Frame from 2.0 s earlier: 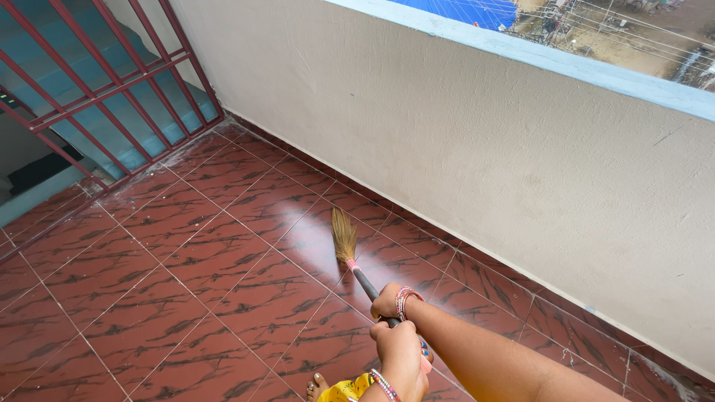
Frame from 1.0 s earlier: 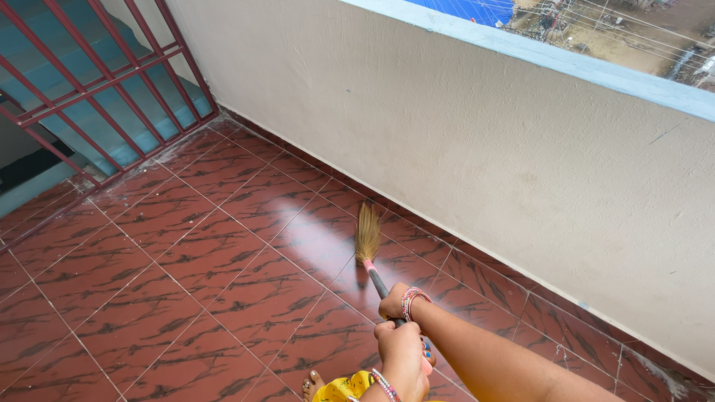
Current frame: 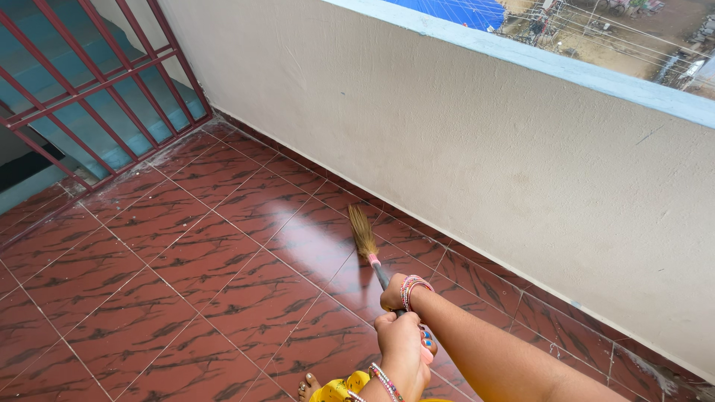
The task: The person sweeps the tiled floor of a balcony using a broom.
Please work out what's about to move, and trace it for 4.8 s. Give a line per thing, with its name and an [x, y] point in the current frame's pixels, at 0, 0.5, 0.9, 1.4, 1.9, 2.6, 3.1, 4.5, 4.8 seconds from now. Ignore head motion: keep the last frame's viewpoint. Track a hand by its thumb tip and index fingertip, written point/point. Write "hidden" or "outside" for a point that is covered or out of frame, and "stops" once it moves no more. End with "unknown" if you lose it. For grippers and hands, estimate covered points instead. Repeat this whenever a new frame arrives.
grass broom with grey and pink handle: [377, 267] [337, 272] [345, 247] [361, 273] [330, 261] [361, 270] [331, 264] [337, 250] [376, 247]
left hand: [416, 315]/[405, 314] [408, 320]/[389, 315] [411, 314]/[394, 306] [413, 321]/[398, 316] [412, 315]/[388, 309] [414, 321]/[397, 315] [407, 316]/[386, 310] [415, 313]/[393, 304] [422, 317]/[403, 306]
right hand: [390, 307]/[395, 305] [366, 314]/[371, 308] [370, 295]/[373, 293] [382, 314]/[386, 311] [362, 304]/[366, 302] [382, 311]/[386, 309] [360, 306]/[364, 303] [364, 294]/[370, 294] [390, 292]/[394, 294]

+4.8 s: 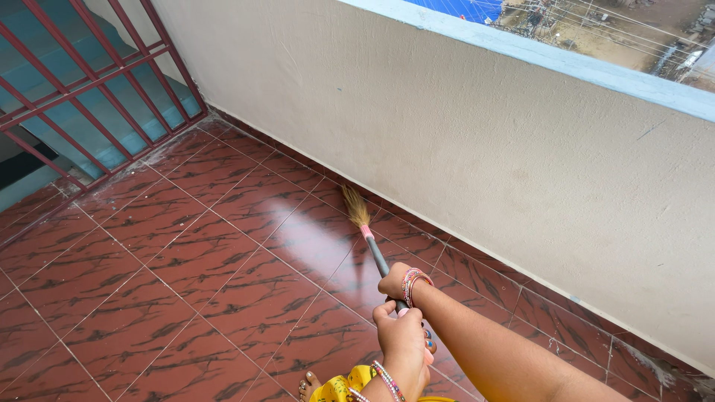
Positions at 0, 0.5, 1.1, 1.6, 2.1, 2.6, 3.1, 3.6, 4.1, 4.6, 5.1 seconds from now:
grass broom with grey and pink handle: [372, 243] [352, 270] [344, 242] [339, 261] [282, 238] [294, 225] [271, 217] [261, 174] [271, 191] [252, 178] [272, 179]
left hand: [419, 313]/[399, 303] [406, 322]/[384, 314] [407, 311]/[384, 303] [388, 310]/[372, 307] [342, 286]/[324, 282] [329, 260]/[317, 259] [311, 243]/[300, 245] [312, 216]/[308, 220] [311, 222]/[307, 225] [305, 211]/[300, 213] [304, 215]/[301, 216]
right hand: [386, 289]/[390, 290] [374, 317]/[378, 310] [363, 291]/[367, 290] [356, 305]/[364, 301] [310, 280]/[317, 278] [315, 263]/[322, 260] [296, 254]/[302, 251] [287, 219]/[290, 219] [294, 230]/[298, 231] [280, 219]/[284, 218] [290, 218]/[292, 220]

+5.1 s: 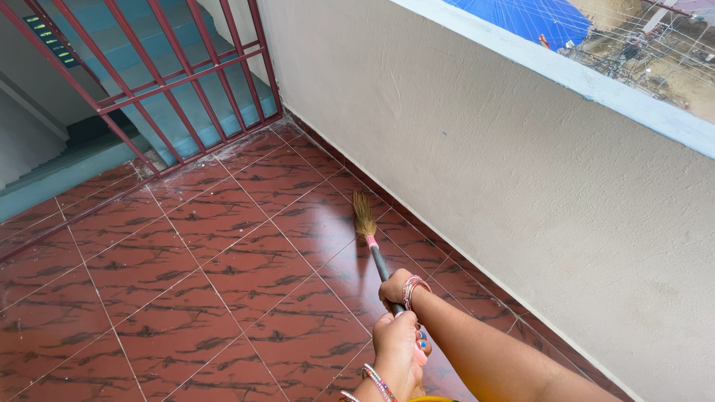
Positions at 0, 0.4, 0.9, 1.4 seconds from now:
grass broom with grey and pink handle: [375, 252] [342, 262] [357, 228] [360, 257]
left hand: [414, 318]/[410, 318] [402, 320]/[396, 322] [407, 306]/[403, 305] [401, 316]/[396, 316]
right hand: [382, 296]/[385, 299] [365, 308]/[367, 307] [370, 279]/[373, 279] [372, 302]/[375, 304]

